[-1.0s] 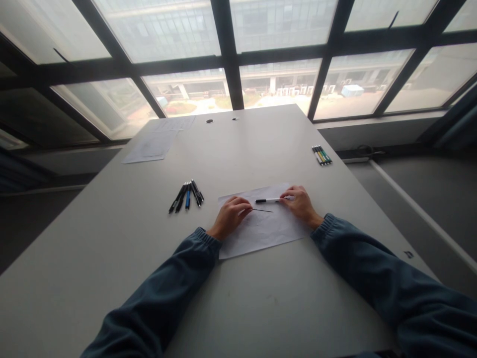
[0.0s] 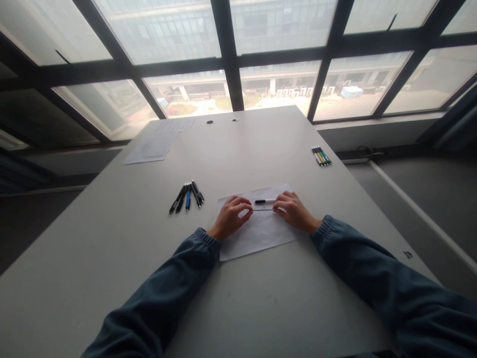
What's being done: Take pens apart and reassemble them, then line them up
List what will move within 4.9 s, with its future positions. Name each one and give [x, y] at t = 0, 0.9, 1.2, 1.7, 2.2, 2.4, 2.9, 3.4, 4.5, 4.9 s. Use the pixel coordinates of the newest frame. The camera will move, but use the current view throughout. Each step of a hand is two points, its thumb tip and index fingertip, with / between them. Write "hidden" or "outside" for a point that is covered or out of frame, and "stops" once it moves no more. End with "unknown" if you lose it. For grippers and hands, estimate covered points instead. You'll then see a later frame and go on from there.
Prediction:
thin ink refill: [262, 210] [269, 211] [269, 211] [269, 211] [269, 211] [269, 211] [269, 212] [271, 204] [264, 211] [268, 204]
tiny pen spring: hidden [253, 218] [253, 218] [253, 218] [257, 232] [257, 231] [252, 206] hidden hidden hidden
left hand: [252, 211]/[253, 212] [248, 207]/[251, 205] [246, 205]/[249, 203] [255, 218]/[253, 217] [259, 234]/[257, 233] [259, 232]/[257, 232] [251, 209]/[251, 209] [250, 208]/[250, 208] [255, 214]/[255, 210] [248, 205]/[248, 202]
right hand: [274, 209]/[275, 212] [285, 199]/[284, 203] [288, 193]/[287, 197] [287, 194]/[286, 199] [281, 201]/[280, 205] [279, 207]/[277, 208] [278, 211]/[278, 212] [279, 204]/[278, 207] [271, 213]/[271, 216] [275, 207]/[274, 210]

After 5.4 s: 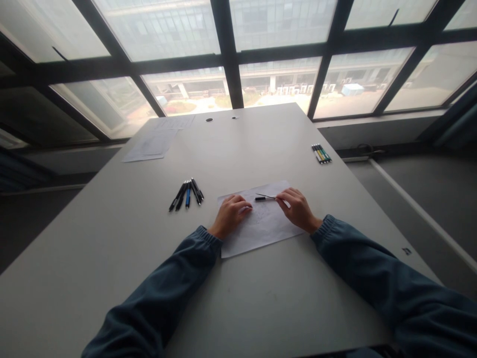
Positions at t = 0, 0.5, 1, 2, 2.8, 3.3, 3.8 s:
white pen barrel with black grip: [270, 199] [270, 199] [270, 199] [270, 199] [272, 202] [286, 188] [284, 189]
thin ink refill: [268, 197] [266, 203] [264, 205] [262, 210] [259, 205] [252, 193] [253, 195]
left hand: [251, 209]/[252, 208] [251, 206]/[250, 204] [253, 208]/[252, 207] [254, 211]/[255, 212] [251, 207]/[251, 209] [242, 200]/[242, 200] [244, 201]/[245, 202]
right hand: [277, 199]/[276, 203] [274, 203]/[274, 206] [272, 205]/[273, 208] [271, 210]/[270, 213] [277, 201]/[275, 200] [287, 188]/[284, 189] [286, 190]/[282, 190]

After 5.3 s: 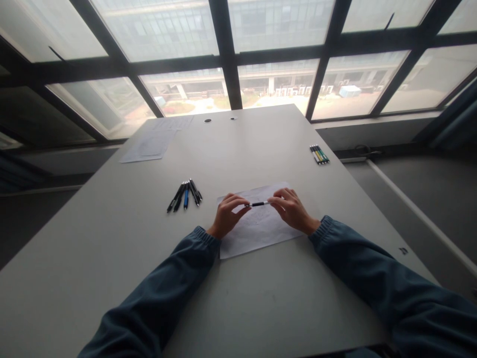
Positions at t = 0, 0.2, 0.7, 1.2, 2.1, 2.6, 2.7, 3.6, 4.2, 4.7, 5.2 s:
right hand: [272, 204]/[268, 203] [273, 204]/[268, 203] [273, 203]/[268, 203] [272, 204]/[267, 205] [269, 209]/[266, 204] [270, 208]/[269, 208] [269, 209]/[269, 208] [269, 210]/[267, 208] [268, 211]/[270, 213] stops

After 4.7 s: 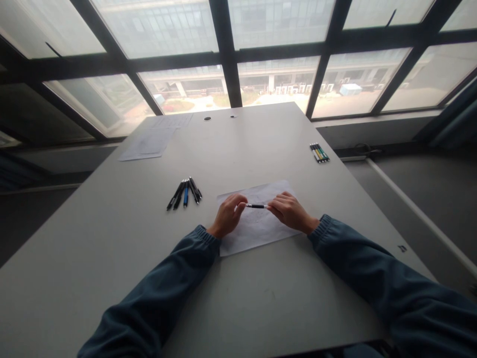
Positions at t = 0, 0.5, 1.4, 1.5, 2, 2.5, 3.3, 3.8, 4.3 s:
white pen barrel with black grip: [267, 207] [267, 207] [268, 206] [267, 206] [267, 206] [267, 205] [266, 208] [266, 205] [276, 197]
left hand: [249, 206]/[249, 200] [251, 208]/[247, 213] [247, 204]/[248, 204] [249, 205]/[248, 210] [253, 209]/[250, 207] [254, 211]/[251, 201] [253, 212]/[252, 209] [250, 208]/[250, 205] [243, 205]/[251, 204]
right hand: [267, 209]/[270, 211] [267, 209]/[270, 211] [268, 207]/[271, 209] [268, 208]/[271, 210] [268, 208]/[271, 210] [268, 208]/[271, 209] [267, 210]/[270, 211] [269, 209]/[268, 207] [292, 180]/[285, 188]

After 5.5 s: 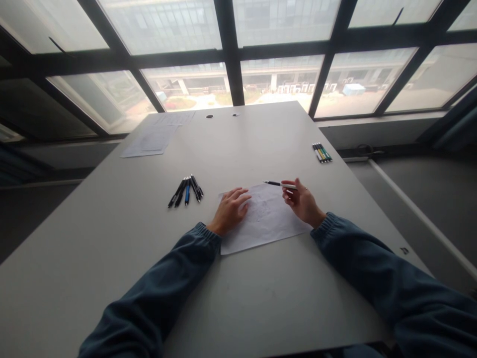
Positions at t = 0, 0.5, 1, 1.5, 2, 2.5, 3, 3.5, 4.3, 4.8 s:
white pen barrel with black grip: [282, 185] [288, 198] [286, 199] [287, 199] [291, 195] [280, 204] [268, 199] [265, 199] [260, 195] [260, 193]
left hand: [247, 204]/[252, 198] [253, 210]/[254, 200] [253, 210]/[255, 200] [253, 209]/[255, 200] [253, 209]/[255, 197] [254, 208]/[255, 199] [252, 205]/[251, 203] [249, 202]/[248, 201] [242, 196]/[242, 194] [242, 195]/[242, 189]
right hand: [296, 179]/[286, 184] [272, 198]/[278, 202] [271, 204]/[278, 206] [273, 202]/[280, 206] [274, 196]/[282, 203] [273, 203]/[273, 204] [285, 191]/[273, 197] [284, 190]/[274, 194] [278, 197]/[277, 198] [283, 196]/[280, 198]

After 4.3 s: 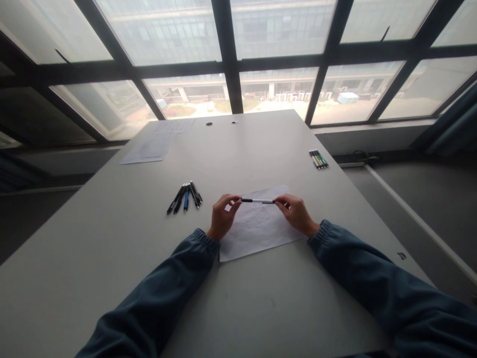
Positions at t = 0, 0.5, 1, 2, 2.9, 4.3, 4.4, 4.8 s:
white pen barrel with black grip: [258, 201] [259, 199] [305, 174] [308, 163] [311, 159] stops
right hand: [277, 203]/[275, 204] [281, 202]/[278, 204] [318, 182]/[317, 185] [316, 173]/[315, 174] [316, 169]/[316, 170] stops

